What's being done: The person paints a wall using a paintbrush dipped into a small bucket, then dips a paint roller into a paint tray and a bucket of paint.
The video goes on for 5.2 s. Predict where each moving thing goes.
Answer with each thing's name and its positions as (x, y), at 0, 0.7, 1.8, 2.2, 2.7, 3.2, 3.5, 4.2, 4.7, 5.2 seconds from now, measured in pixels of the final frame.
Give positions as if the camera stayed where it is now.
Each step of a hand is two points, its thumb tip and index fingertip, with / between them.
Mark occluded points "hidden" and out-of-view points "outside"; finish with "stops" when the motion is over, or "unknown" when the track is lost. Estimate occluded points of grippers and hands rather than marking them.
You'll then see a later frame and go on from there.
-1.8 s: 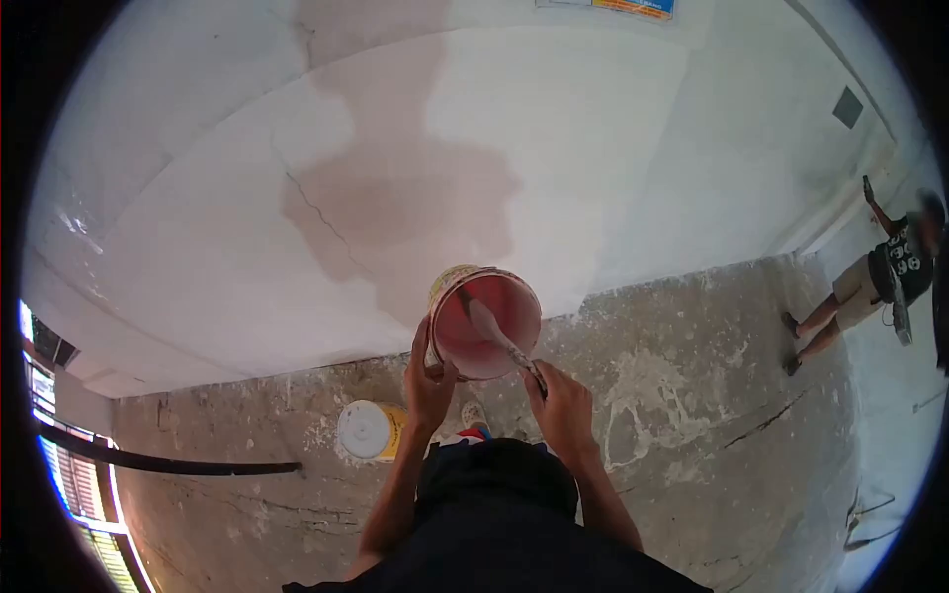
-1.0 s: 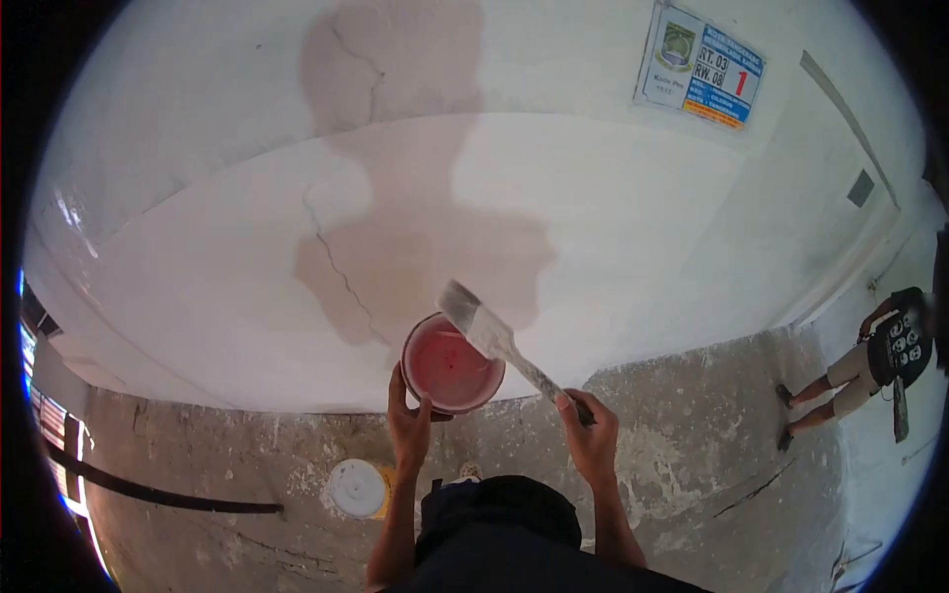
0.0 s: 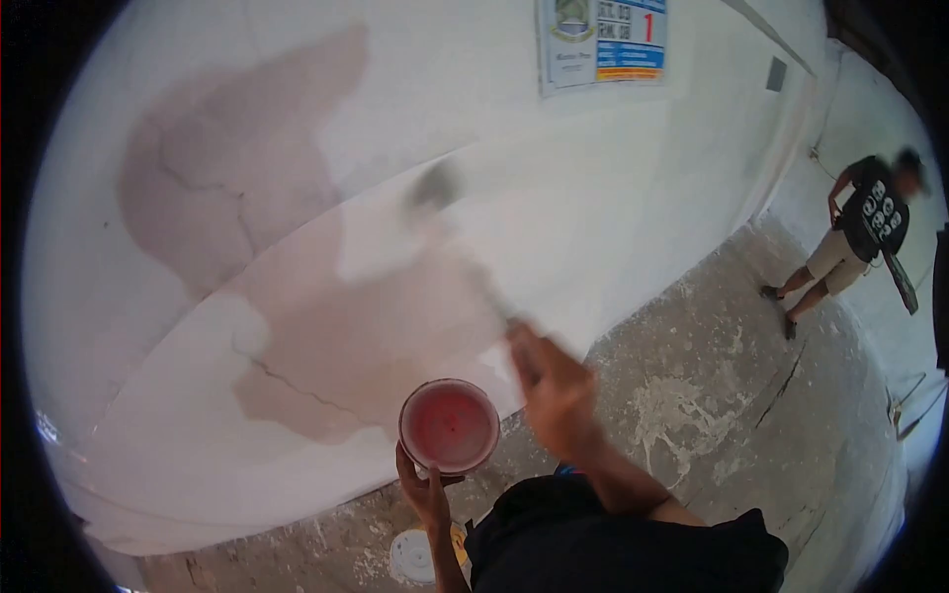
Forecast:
small yellow patterned paint bucket: (449, 427) (502, 413) (634, 361) (613, 391) (672, 444) (747, 449) (788, 451) (799, 451) (773, 357) (714, 257)
long-handled paintbrush: (474, 274) (713, 189) (710, 180) (697, 379) (717, 449) (762, 467) (813, 467) (831, 451) (803, 369) (767, 245)
left hand: (435, 465)/(403, 443) (482, 446)/(453, 417) (621, 389)/(592, 367) (604, 428)/(574, 406) (657, 472)/(633, 448) (735, 480)/(726, 454) (777, 487)/(770, 469) (797, 482)/(782, 472) (777, 385)/(751, 374) (719, 281)/(690, 270)
right hand: (512, 359)/(514, 328) (721, 216)/(722, 219) (731, 229)/(735, 211) (731, 386)/(724, 375) (732, 459)/(728, 451) (772, 476)/(769, 468) (822, 474)/(819, 469) (845, 462)/(839, 461) (824, 385)/(815, 389) (793, 262)/(787, 261)

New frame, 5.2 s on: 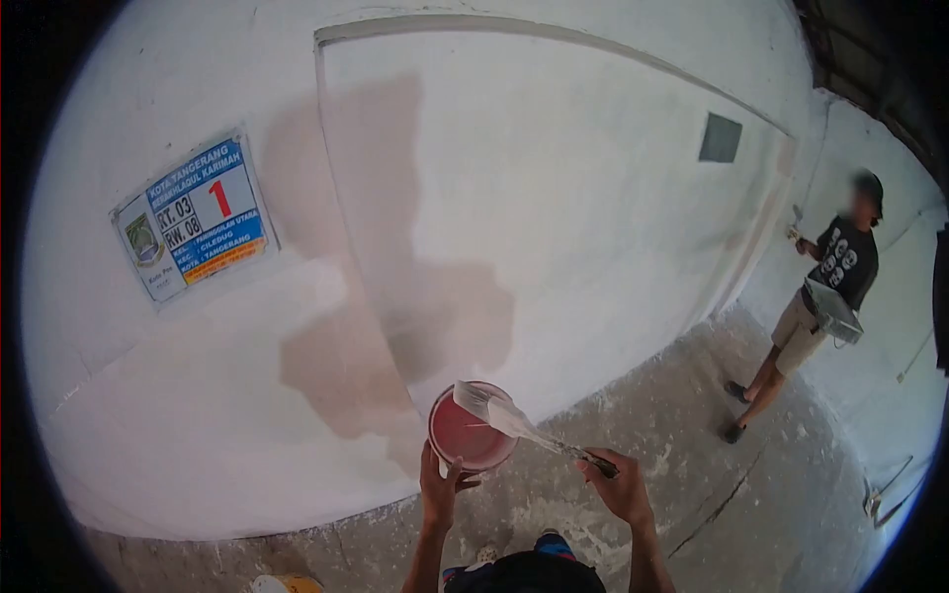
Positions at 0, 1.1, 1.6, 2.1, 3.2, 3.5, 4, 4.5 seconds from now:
small yellow patterned paint bucket: (473, 427) (486, 300) (487, 356) (466, 411) (419, 471) (426, 476) (425, 474) (402, 487)
long-handled paintbrush: (534, 433) (545, 74) (532, 88) (441, 147) (413, 42) (395, 185) (422, 113) (403, 166)
left hand: (459, 462)/(432, 439) (451, 319)/(445, 305) (457, 378)/(447, 362) (436, 438)/(430, 423) (391, 498)/(381, 477) (397, 502)/(389, 482) (395, 500)/(391, 482) (374, 509)/(367, 492)
right hand: (580, 463)/(581, 456) (609, 121)/(601, 95) (599, 128)/(584, 100) (508, 188)/(489, 158) (469, 66)/(470, 50) (469, 220)/(446, 197) (493, 131)/(496, 133) (462, 203)/(470, 184)

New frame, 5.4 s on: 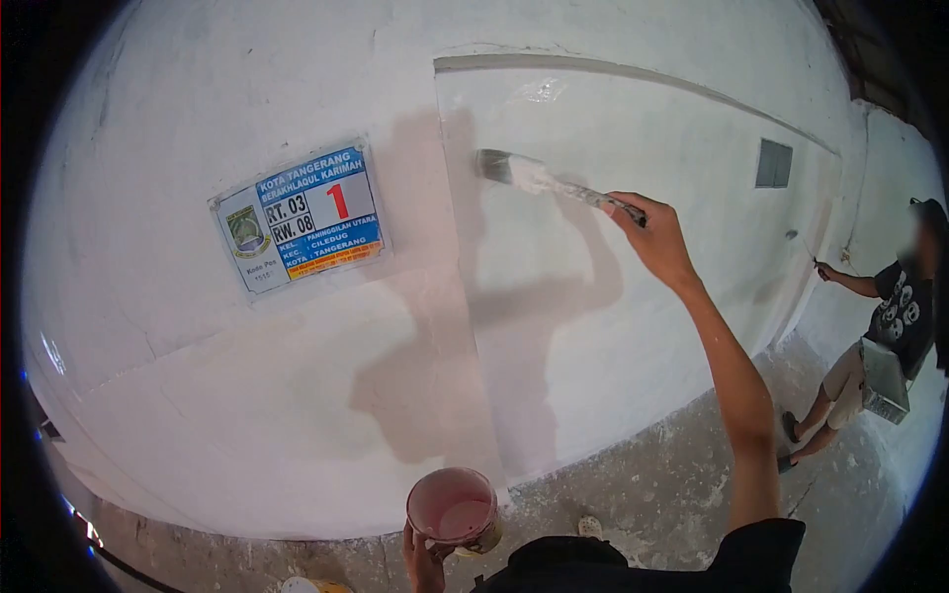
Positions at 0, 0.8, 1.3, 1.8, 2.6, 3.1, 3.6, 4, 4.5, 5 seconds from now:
small yellow patterned paint bucket: (454, 510) (466, 512) (485, 519) (636, 533) hidden hidden hidden hidden hidden hidden
long-handled paintbrush: (564, 187) (552, 212) (662, 511) outside hidden hidden hidden hidden hidden hidden
left hand: (428, 528)/(420, 509) (435, 536)/(426, 516) (461, 515)/(455, 502) (611, 547)/(608, 523) unknown
right hand: (608, 209)/(609, 201) (601, 238)/(599, 244) (664, 524)/(661, 532) outside unknown

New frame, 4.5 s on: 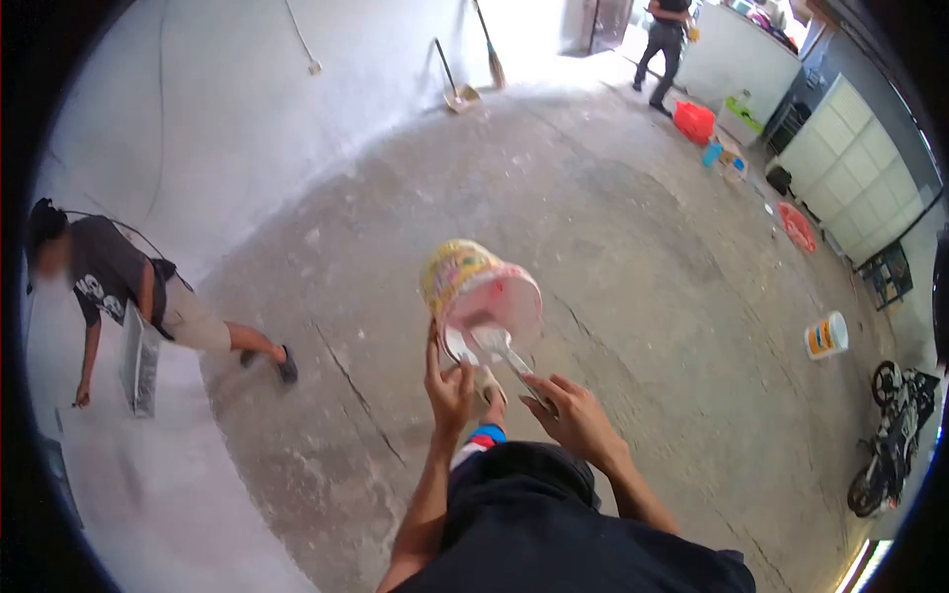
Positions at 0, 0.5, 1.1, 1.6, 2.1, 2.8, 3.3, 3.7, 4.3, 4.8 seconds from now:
small yellow patterned paint bucket: (482, 302) (434, 190) (407, 113) (372, 62) (328, 52) (285, 48) (272, 42) (276, 64) (270, 74) (271, 80)
long-handled paintbrush: (513, 360) (462, 208) (444, 95) (403, 72) (355, 37) (300, 16) outside outside outside (280, 41)
left hand: (467, 362)/(439, 331) (422, 213)/(400, 202) (401, 126)/(383, 125) (369, 71)/(354, 72) (326, 57)/(316, 63) (281, 51)/(276, 56) (262, 46)/(263, 48) (265, 69)/(267, 70) (260, 81)/(260, 82) (261, 85)/(261, 88)
right hand: (529, 407)/(528, 380) (478, 218)/(478, 215) (463, 87)/(461, 96) (427, 62)/(420, 70) (370, 32)/(368, 33) (313, 12)/(308, 11) outside (274, 7)/(270, 5) outside (291, 40)/(288, 38)

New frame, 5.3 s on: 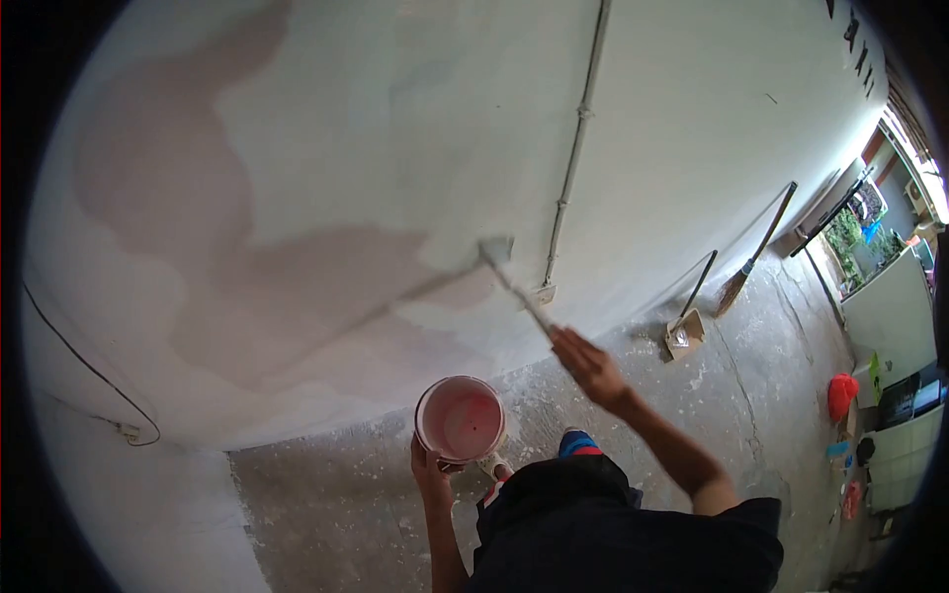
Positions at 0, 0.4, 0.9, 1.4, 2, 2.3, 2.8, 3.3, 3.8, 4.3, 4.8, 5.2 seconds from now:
small yellow patterned paint bucket: (458, 420) (507, 423) (601, 383) (620, 339) (619, 305) (605, 310) (615, 314) (567, 359) (548, 378) (563, 374) (549, 396) (559, 408)
long-handled paintbrush: (522, 298) (623, 282) (671, 384) (671, 349) (655, 353) (689, 312) (774, 126) (628, 281) (729, 174) (631, 289) (610, 310) (674, 288)
left hand: (436, 448)/(424, 428) (489, 455)/(468, 436) (600, 420)/(565, 401) (617, 385)/(582, 363) (617, 364)/(588, 336) (608, 356)/(570, 332) (606, 349)/(574, 326) (561, 398)/(531, 379) (546, 415)/(516, 400) (556, 407)/(529, 391) (545, 434)/(514, 423) (554, 446)/(526, 433)
right hand: (564, 360)/(556, 337) (637, 335)/(638, 312) (701, 401)/(696, 384) (689, 386)/(684, 365) (680, 375)/(672, 356) (724, 326)/(716, 316) (813, 163)/(810, 141) (657, 327)/(649, 308) (741, 245)/(750, 223) (656, 338)/(652, 317) (631, 350)/(625, 330) (675, 314)/(677, 294)

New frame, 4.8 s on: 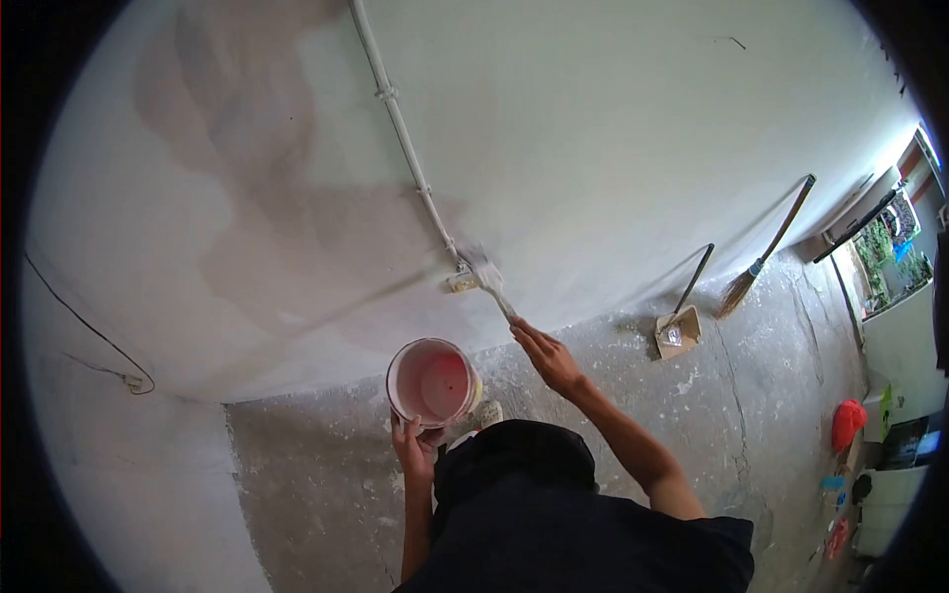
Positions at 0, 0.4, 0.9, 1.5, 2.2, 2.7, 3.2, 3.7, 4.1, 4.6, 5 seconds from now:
small yellow patterned paint bucket: (433, 382) (441, 397) (443, 424) (486, 393) (481, 378) (475, 376) (477, 376) (483, 374) (492, 386) (494, 393) (494, 395)
long-handled paintbrush: (501, 301) (548, 284) (534, 286) (495, 359) (497, 383) (493, 375) (491, 388) (510, 349) (497, 361) (506, 337) (491, 371)
left hand: (415, 420)/(397, 402) (422, 434)/(406, 415) (425, 453)/(411, 436) (474, 405)/(464, 397) (473, 393)/(458, 379) (476, 396)/(459, 381) (477, 399)/(460, 387) (472, 390)/(466, 379) (486, 399)/(479, 387) (489, 406)/(483, 395) (489, 409)/(483, 397)
right hand: (526, 349)/(515, 326) (552, 317)/(547, 292) (545, 330)/(552, 313) (506, 370)/(504, 380) (517, 395)/(519, 397) (506, 391)/(498, 380) (505, 393)/(503, 390) (528, 371)/(528, 361) (508, 380)/(507, 370) (519, 359)/(518, 350) (502, 380)/(499, 371)

